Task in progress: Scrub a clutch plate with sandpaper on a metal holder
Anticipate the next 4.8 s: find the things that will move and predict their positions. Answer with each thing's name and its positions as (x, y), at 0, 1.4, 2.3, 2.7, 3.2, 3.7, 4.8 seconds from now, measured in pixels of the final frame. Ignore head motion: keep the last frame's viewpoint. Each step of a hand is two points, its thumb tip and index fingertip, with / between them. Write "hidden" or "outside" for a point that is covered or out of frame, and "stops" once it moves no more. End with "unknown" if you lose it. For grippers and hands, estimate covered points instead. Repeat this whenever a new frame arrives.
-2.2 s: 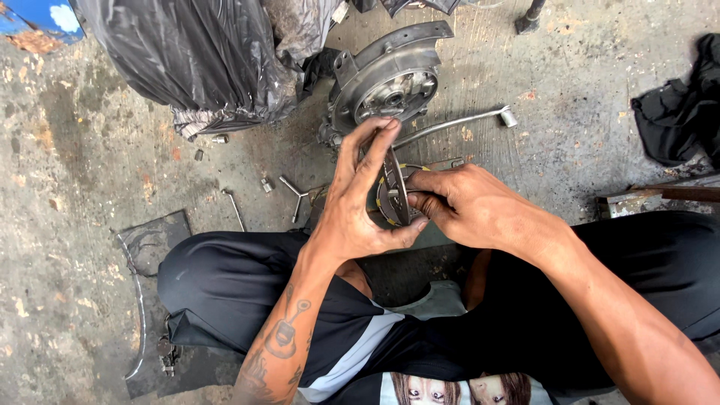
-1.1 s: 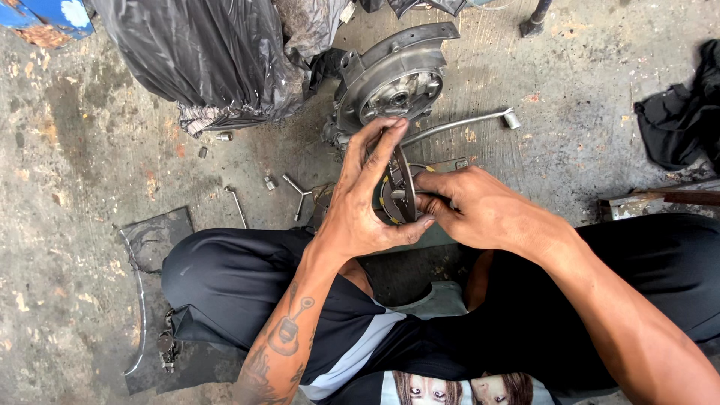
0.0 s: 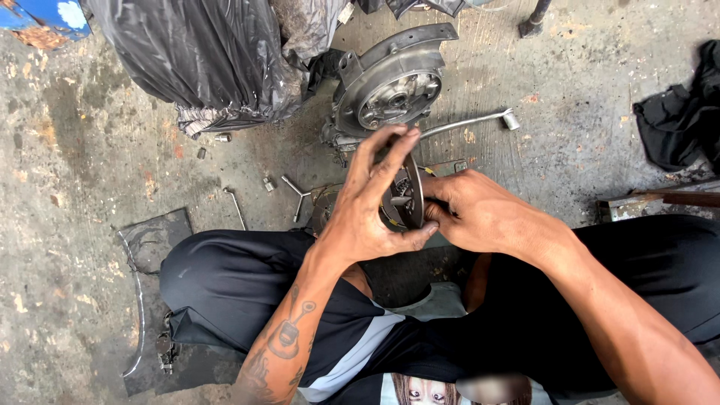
toothed steel clutch plate: (412, 190) (400, 181) (402, 184) (403, 183) (401, 182) (402, 184) (395, 169)
left hand: (435, 221)/(415, 134) (431, 212)/(399, 124) (431, 216)/(404, 127) (429, 215)/(405, 129) (429, 215)/(405, 129) (429, 216)/(406, 131) (408, 209)/(396, 121)
right hand: (438, 211)/(437, 217) (426, 205)/(427, 210) (431, 207)/(435, 215) (431, 209)/(432, 214) (429, 208)/(428, 213) (426, 207)/(435, 216) (408, 200)/(417, 216)

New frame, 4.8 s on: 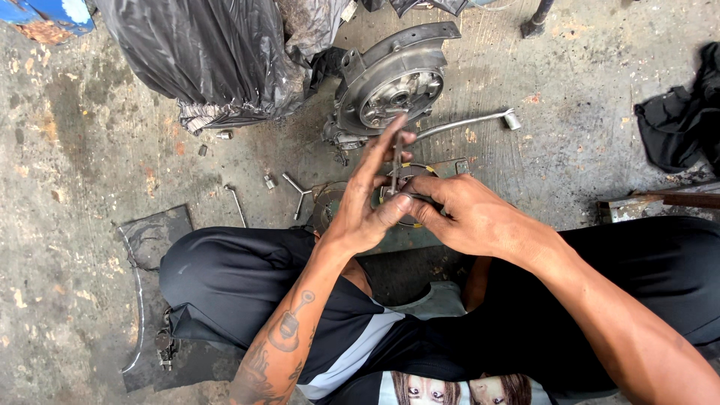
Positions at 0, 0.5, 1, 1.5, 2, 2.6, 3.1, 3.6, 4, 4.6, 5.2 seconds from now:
toothed steel clutch plate: (397, 164) (379, 152) (399, 177) (412, 190) (415, 194) (422, 178) (420, 175) (406, 165) (409, 165) (410, 167) (413, 169)
sandpaper-wrapped flat metal holder: (414, 196) (421, 189) (413, 194) (427, 181) (429, 173) (418, 175) (422, 178) (422, 178) (426, 188) stops
left hand: (409, 204)/(398, 116) (384, 180)/(374, 107) (396, 144)/(404, 131) (411, 160)/(419, 171) (417, 159)/(411, 154) (430, 198)/(402, 134) (442, 217)/(416, 132) (424, 193)/(404, 126) (429, 195)/(406, 126) (431, 197)/(405, 124) (436, 197)/(408, 123)
right hand: (409, 196)/(418, 212) (411, 190)/(423, 205) (408, 196)/(403, 189) (423, 190)/(432, 185) (416, 202)/(410, 187) (423, 183)/(421, 183) (419, 185)/(419, 188) (419, 183)/(420, 181) (424, 189)/(428, 201) (425, 189)/(434, 198) (424, 195)/(434, 214)

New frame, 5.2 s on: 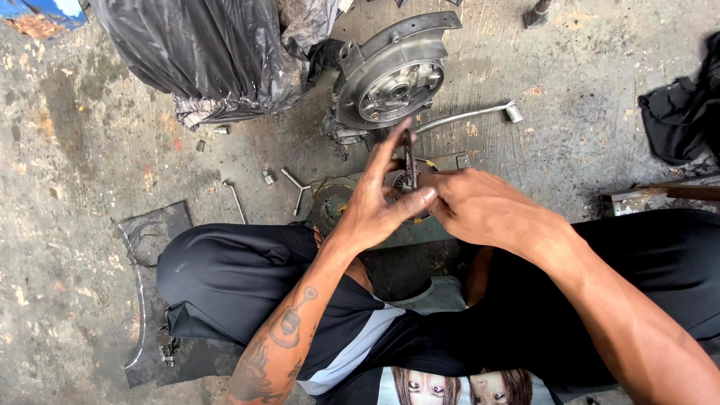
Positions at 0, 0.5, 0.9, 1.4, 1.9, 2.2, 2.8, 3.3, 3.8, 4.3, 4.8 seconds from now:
toothed steel clutch plate: (411, 164) (411, 161) (412, 164) (404, 159) (394, 153) (405, 165) (418, 170) (417, 172) (417, 174) (408, 169) (401, 162)
sandpaper-wrapped flat metal holder: (421, 183) (425, 177) (425, 182) (425, 162) (436, 172) (435, 152) (439, 151) (438, 152) (436, 153) (430, 154) (414, 178)
left hand: (434, 193)/(405, 117) (435, 193)/(406, 119) (438, 194)/(410, 116) (427, 191)/(401, 115) (409, 185)/(391, 114) (433, 216)/(396, 117) (442, 235)/(409, 115) (429, 235)/(411, 119) (430, 234)/(410, 121) (431, 220)/(408, 117) (426, 204)/(398, 116)
right hand: (423, 190)/(433, 209) (432, 184)/(436, 198) (434, 191)/(436, 200) (431, 174)/(439, 182) (435, 184)/(439, 183) (413, 169)/(430, 174) (421, 174)/(435, 171) (423, 173)/(436, 165) (422, 173)/(436, 163) (423, 162)/(437, 163) (426, 189)/(427, 192)

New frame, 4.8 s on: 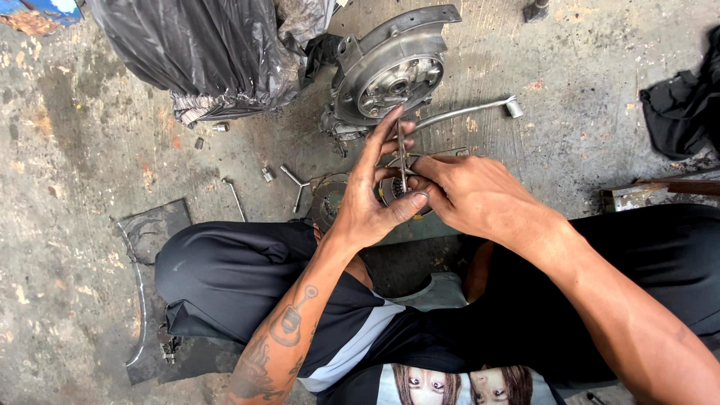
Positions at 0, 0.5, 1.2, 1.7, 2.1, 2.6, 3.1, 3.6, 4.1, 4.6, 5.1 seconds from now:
toothed steel clutch plate: (402, 156) (411, 161) (411, 162) (411, 162) (411, 164) (403, 156) (410, 157) (391, 158) (416, 189) stops
sandpaper-wrapped flat metal holder: (414, 173) (420, 179) (417, 182) (417, 181) (417, 183) (416, 177) (423, 180) (429, 152) (430, 142) (438, 138) (444, 134)
left hand: (426, 198)/(398, 110) (435, 202)/(410, 117) (437, 201)/(409, 114) (438, 198)/(411, 112) (437, 199)/(411, 114) (428, 192)/(398, 108) (434, 194)/(407, 113) (395, 161)/(385, 111) (421, 169)/(441, 155) (420, 168)/(429, 149) (407, 165)/(437, 155)
right hand: (427, 184)/(428, 187) (432, 193)/(432, 192) (433, 194)/(432, 194) (432, 193)/(436, 193) (428, 190)/(438, 199) (425, 185)/(432, 188) (431, 188)/(434, 189) (430, 164)/(443, 170) (422, 183)/(437, 160) (426, 178)/(446, 155) (423, 177)/(446, 150)

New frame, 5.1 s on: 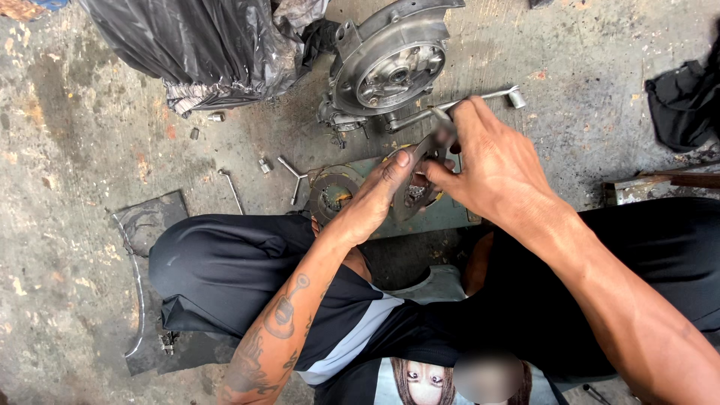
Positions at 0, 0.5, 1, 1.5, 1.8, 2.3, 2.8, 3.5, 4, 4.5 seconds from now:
toothed steel clutch plate: (420, 175) (422, 152) (405, 136) (419, 158) (414, 157) (404, 160) (414, 158) (421, 150) stops
sandpaper-wrapped flat metal holder: (447, 123) (471, 106) (471, 103) (476, 103) (469, 107) (466, 109) (482, 98) (471, 105) (464, 111) (466, 116)
left hand: (409, 155)/(439, 144) (385, 143)/(425, 138) (372, 134)/(394, 124) (397, 146)/(420, 181) (395, 146)/(410, 172) (384, 134)/(387, 175) (405, 147)/(408, 142) (408, 149)/(410, 150) (382, 137)/(404, 168) (399, 145)/(400, 134)
right hand: (424, 167)/(449, 139) (434, 144)/(477, 122) (441, 131)/(469, 120) (442, 131)/(474, 120) (439, 134)/(467, 124) (434, 140)/(463, 127) (444, 124)/(469, 122) (437, 142)/(466, 119) (431, 139)/(462, 126) (438, 138)/(461, 129)

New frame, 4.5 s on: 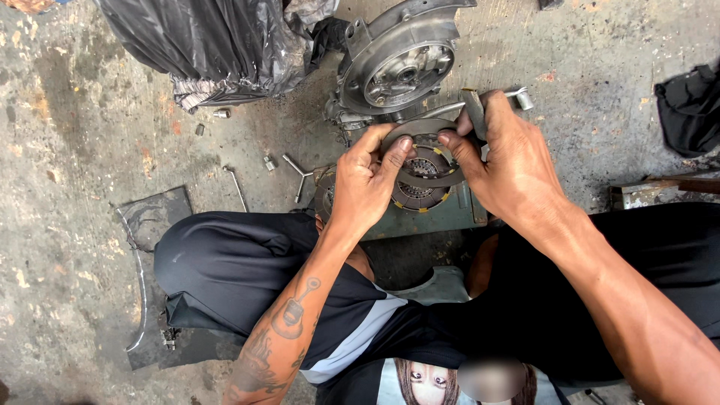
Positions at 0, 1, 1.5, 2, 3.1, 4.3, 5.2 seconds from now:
toothed steel clutch plate: (428, 153) (424, 159) (430, 158) (414, 148) (416, 162) (412, 171) (414, 177)
sandpaper-wrapped flat metal holder: (475, 116) (463, 118) (480, 105) (482, 103) (472, 111) (426, 132) hidden
left hand: (407, 144)/(407, 133) (397, 141)/(401, 141) (404, 144)/(412, 149) (376, 124)/(393, 154) (395, 137)/(404, 146) (405, 158)/(399, 138) (402, 175)/(399, 149)
right hand: (446, 138)/(469, 129) (436, 148)/(452, 136) (442, 138)/(466, 130) (450, 132)/(470, 129) (444, 139)/(464, 128) (430, 169)/(439, 150) (429, 183)/(439, 159)

